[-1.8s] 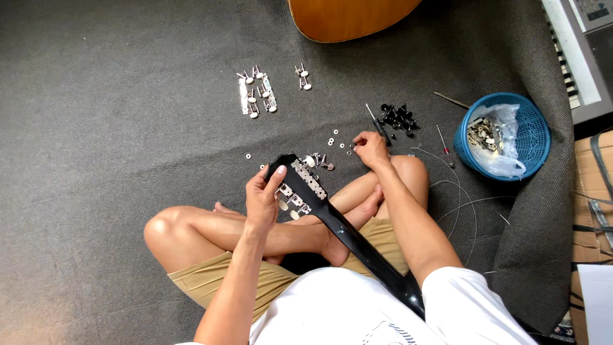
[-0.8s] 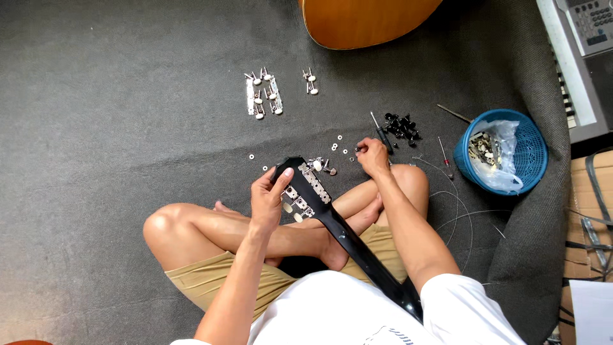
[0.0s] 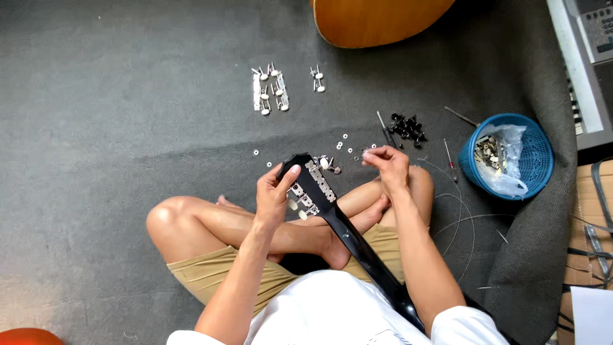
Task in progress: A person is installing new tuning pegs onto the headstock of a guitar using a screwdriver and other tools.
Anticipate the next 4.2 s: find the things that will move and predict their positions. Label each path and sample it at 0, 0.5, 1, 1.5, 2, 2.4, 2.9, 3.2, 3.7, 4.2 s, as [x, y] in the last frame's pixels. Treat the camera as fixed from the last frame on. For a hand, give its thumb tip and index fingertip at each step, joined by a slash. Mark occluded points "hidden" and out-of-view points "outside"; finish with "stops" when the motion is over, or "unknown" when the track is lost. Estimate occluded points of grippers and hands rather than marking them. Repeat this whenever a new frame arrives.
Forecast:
small metal tuner gear: [365, 153] [317, 174] [311, 174] [312, 174] [314, 173] [317, 173] hidden hidden hidden hidden
right hand: [364, 155]/[368, 151] [316, 175]/[318, 174] [312, 175]/[310, 176] [312, 173]/[316, 174] [317, 174]/[320, 169] [318, 175]/[324, 164] [375, 145]/[374, 140] [362, 149]/[362, 149] [361, 152]/[365, 154] [322, 176]/[323, 170]

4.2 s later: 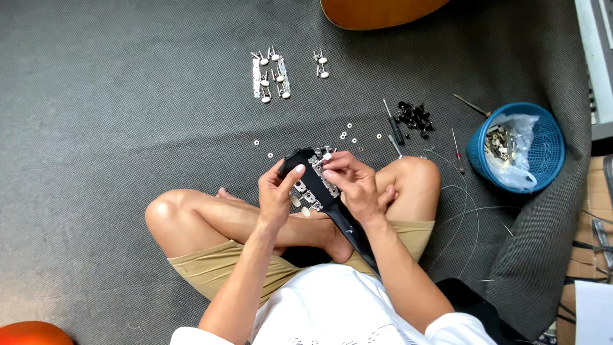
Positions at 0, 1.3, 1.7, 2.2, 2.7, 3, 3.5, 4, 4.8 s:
black-handled screwdriver: [394, 124] [391, 120] [397, 130] [358, 190] [351, 190] [350, 190] [344, 190] [313, 193] [320, 192]
right hand: [326, 173]/[327, 167] [391, 132]/[398, 128] [407, 131]/[404, 126] [366, 199]/[372, 192] [359, 198]/[364, 193] [358, 197]/[362, 191] [350, 196]/[354, 192] [323, 197]/[326, 193] [334, 201]/[344, 186]

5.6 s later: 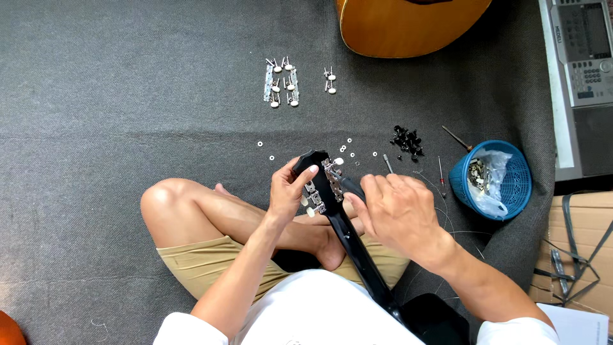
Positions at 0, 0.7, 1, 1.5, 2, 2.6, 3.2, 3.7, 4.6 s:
left hand: [311, 169]/[310, 159] [313, 167]/[311, 153] [315, 167]/[312, 153] [315, 166]/[312, 152] [314, 167]/[311, 152] [315, 166]/[312, 152] [316, 164]/[316, 167] [327, 182]/[317, 178] [326, 176]/[319, 177]
right hand: [352, 198]/[369, 192] [358, 194]/[357, 186] [352, 194]/[360, 179] [347, 192]/[369, 190] [355, 189]/[356, 178] [353, 191]/[354, 183] [357, 193]/[365, 186] [357, 193]/[364, 184] [353, 191]/[369, 187]

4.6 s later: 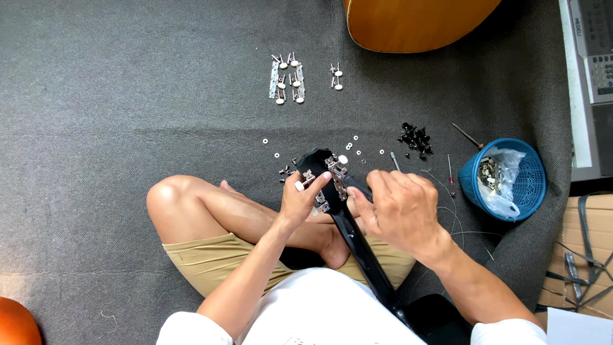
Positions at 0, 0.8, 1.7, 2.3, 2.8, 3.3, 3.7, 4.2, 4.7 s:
black guitar: [352, 234] [352, 234] [352, 234] [353, 235] [350, 236] [350, 236] [349, 235] [344, 236] [341, 240]
black-handled screwdriver: [354, 184] [357, 182] [355, 180] [353, 185] [348, 182] [347, 182] [344, 182] [331, 176] [332, 181]
right hand: [355, 191]/[372, 188] [359, 195]/[370, 177] [364, 190]/[366, 178] [345, 189]/[364, 186] [358, 193]/[355, 185] [354, 194]/[359, 192] [356, 196]/[355, 191] [352, 192]/[347, 186] [355, 199]/[347, 187]

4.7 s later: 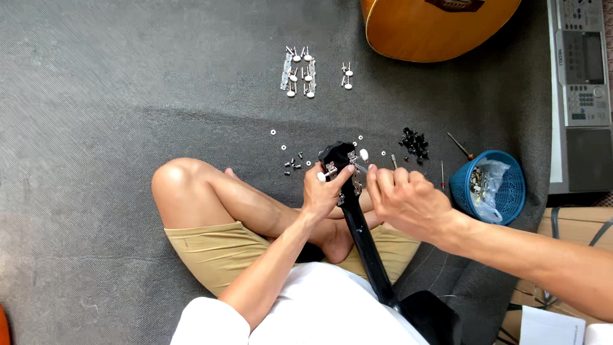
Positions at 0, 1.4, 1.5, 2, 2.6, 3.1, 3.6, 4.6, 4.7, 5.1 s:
black guitar: [359, 231] [362, 231] [362, 231] [379, 229] [386, 229] [386, 229] [387, 229] [380, 231] [376, 231] [366, 228]
black-handled screwdriver: [364, 171] [371, 178] [381, 180] [386, 160] [383, 146] [379, 146] [371, 145] [392, 179] [387, 179] [378, 174]
left hand: [351, 168]/[339, 174] [350, 169]/[340, 174] [348, 175]/[338, 172] [319, 184]/[321, 185] [314, 178]/[317, 177] [314, 178]/[318, 178] [315, 178]/[318, 179] [355, 168]/[346, 167] [356, 169]/[348, 168] [348, 170]/[340, 171]
right hand: [386, 189]/[379, 177] [379, 189]/[382, 175] [394, 193]/[392, 178] [372, 159]/[366, 166] [370, 150]/[366, 143] [369, 148]/[368, 160] [359, 148]/[368, 167] [396, 187]/[394, 177] [392, 186]/[390, 178] [387, 183]/[383, 179]

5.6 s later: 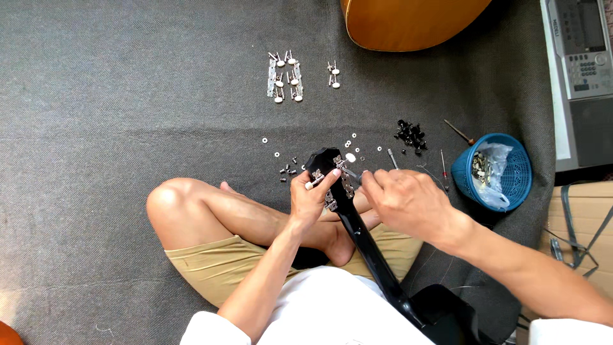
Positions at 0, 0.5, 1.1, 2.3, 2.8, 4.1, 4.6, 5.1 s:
black guitar: [359, 233] [358, 233] [372, 231] [372, 231] [361, 227] [435, 228] [431, 229] [433, 225]
black-handled screwdriver: [357, 178] [354, 178] [442, 152] [415, 164] [359, 92] [393, 169] stops
tuning peg with white knob: [334, 82] [334, 82] [334, 82] [334, 82] [334, 82] [358, 176] [353, 174] [358, 172]
left hand: [338, 173]/[332, 177] [337, 175]/[331, 177] [334, 188]/[321, 170] [332, 124]/[331, 128] [331, 221]/[320, 227] [366, 181]/[353, 140] stops
right hand: [368, 188]/[367, 181] [362, 189]/[365, 181] [458, 164]/[445, 155] [406, 162]/[398, 161] [349, 89]/[350, 86] [368, 177]/[371, 170] [362, 176]/[366, 169] [364, 173]/[369, 168]

